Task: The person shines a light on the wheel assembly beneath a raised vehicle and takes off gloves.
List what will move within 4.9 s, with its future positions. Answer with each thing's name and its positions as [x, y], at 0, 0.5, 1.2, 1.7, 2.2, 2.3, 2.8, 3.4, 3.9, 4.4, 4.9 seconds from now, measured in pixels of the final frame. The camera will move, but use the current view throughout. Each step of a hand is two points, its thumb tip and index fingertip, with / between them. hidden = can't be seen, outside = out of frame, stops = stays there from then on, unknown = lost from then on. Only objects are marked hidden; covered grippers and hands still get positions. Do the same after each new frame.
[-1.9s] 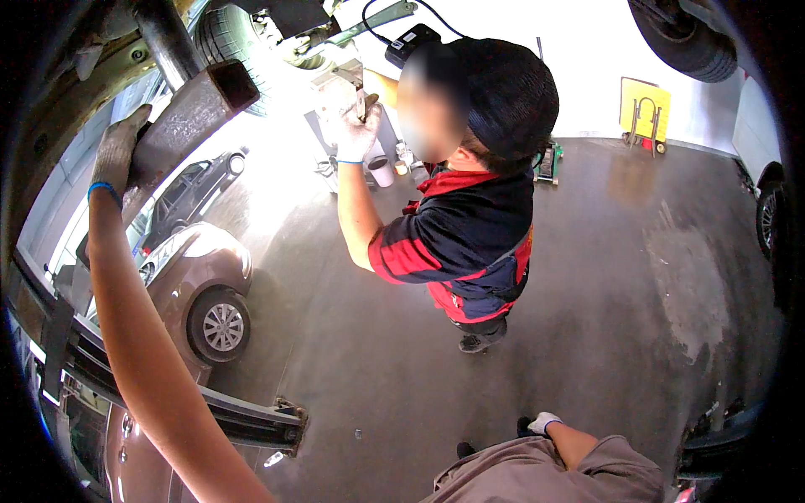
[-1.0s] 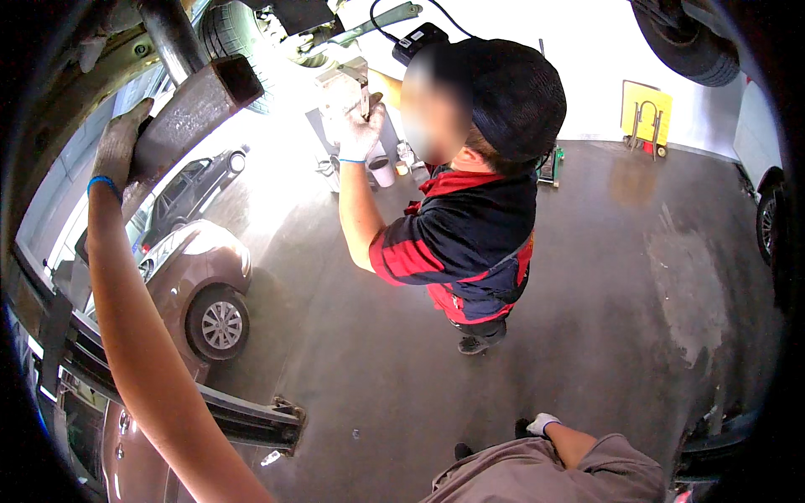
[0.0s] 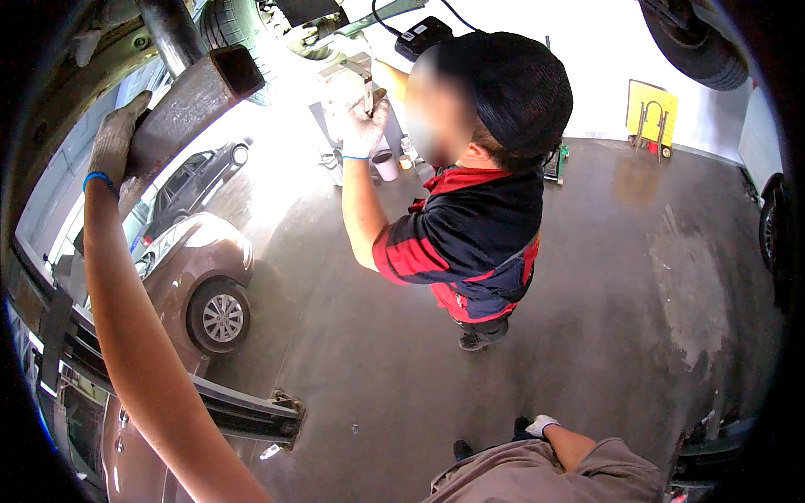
left hand: [142, 98]/[144, 111] [142, 95]/[146, 106] [140, 103]/[144, 119] [142, 99]/[143, 114] [140, 118]/[140, 105] [140, 115]/[140, 105] [139, 101]/[143, 117] [139, 101]/[141, 113] [138, 100]/[142, 112] [138, 101]/[139, 112] [134, 120]/[137, 105]

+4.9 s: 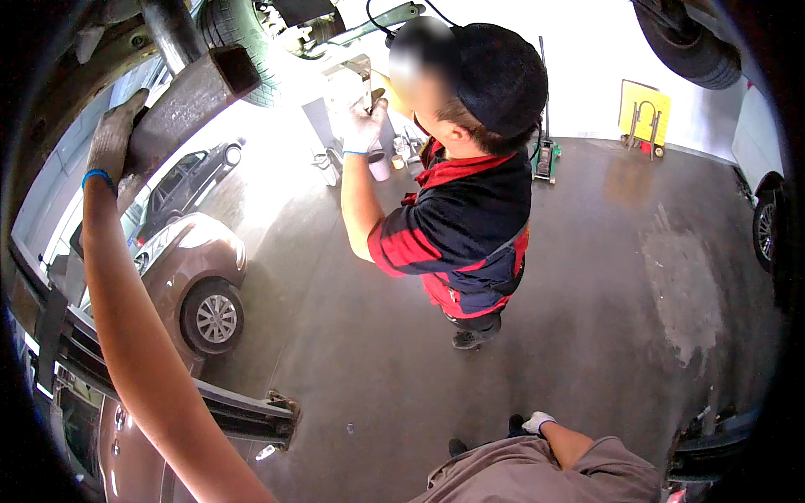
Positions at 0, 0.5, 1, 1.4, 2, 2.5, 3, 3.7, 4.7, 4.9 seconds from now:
left hand: [139, 112]/[141, 97] [146, 114]/[146, 108] [122, 168]/[123, 158] [93, 225]/[95, 193] [98, 254]/[104, 243] [97, 258]/[105, 253] [96, 247]/[102, 244] [108, 220]/[120, 220] [200, 126]/[196, 125] [179, 136]/[178, 134]
right hand: [525, 427]/[532, 424] [522, 428]/[530, 423] [514, 445]/[521, 440] [505, 464]/[512, 461] [491, 467]/[498, 463] [489, 466]/[496, 462] [490, 467]/[498, 462] [501, 454]/[506, 450] [528, 410]/[533, 409] [527, 399]/[531, 399]

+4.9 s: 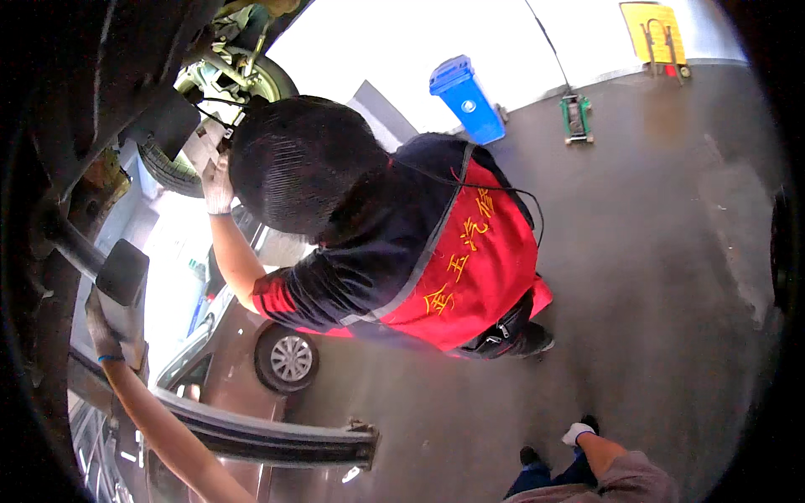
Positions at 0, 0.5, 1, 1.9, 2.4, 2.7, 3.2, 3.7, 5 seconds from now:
left hand: [93, 295]/[101, 283] [98, 301]/[106, 291] [97, 328]/[101, 318] [100, 336]/[90, 327] [100, 331]/[92, 326] [94, 333]/[97, 323] [96, 333]/[96, 324] [94, 334]/[93, 326] [126, 338]/[96, 328]
right hand: [567, 438]/[575, 434] [611, 434]/[615, 435] [576, 440]/[584, 435] [602, 435]/[609, 432] [584, 435]/[589, 432] [597, 434]/[605, 429] [590, 436]/[598, 433] [592, 435]/[600, 430] [572, 419]/[579, 418]

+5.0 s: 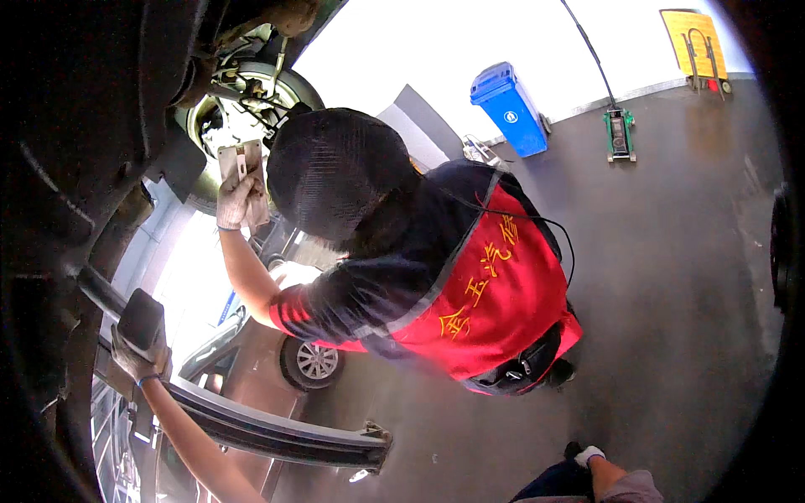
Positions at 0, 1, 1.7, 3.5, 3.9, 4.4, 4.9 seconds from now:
left hand: [147, 329]/[119, 317] [145, 385]/[131, 380] [143, 392]/[128, 384] [115, 328]/[101, 317] [115, 336]/[105, 324] [126, 340]/[109, 316] [119, 347]/[108, 322]
right hand: [577, 458]/[585, 458] [629, 390]/[635, 386] [587, 419]/[593, 416] [539, 481]/[549, 475] [577, 486]/[587, 480] [424, 444]/[426, 438] [555, 468]/[568, 457]

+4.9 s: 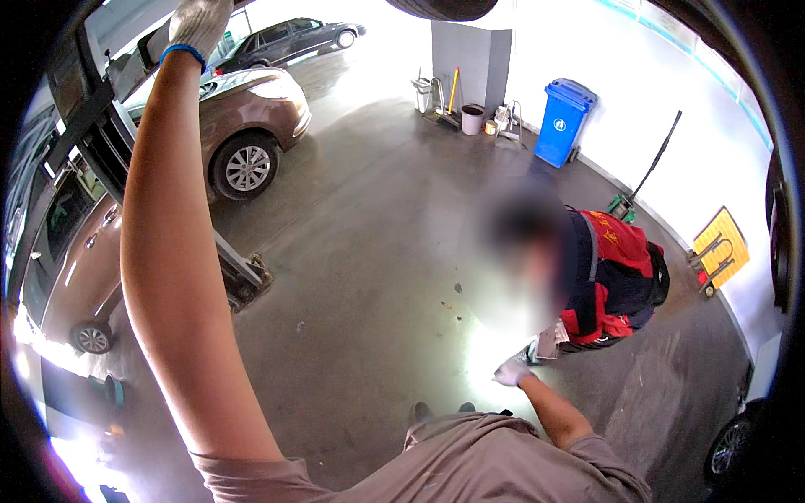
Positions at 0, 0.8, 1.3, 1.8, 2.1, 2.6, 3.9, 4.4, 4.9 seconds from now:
white work glove with blue cuff: hidden hidden hidden hidden hidden hidden [452, 368] [457, 392] [427, 404]
right hand: [497, 379]/[503, 377] [524, 386]/[524, 385] [547, 441]/[549, 441] [525, 412]/[526, 414] [528, 425]/[529, 427] [517, 407]/[518, 411] [490, 392]/[470, 389] [477, 402]/[468, 388] [461, 402]/[450, 397]

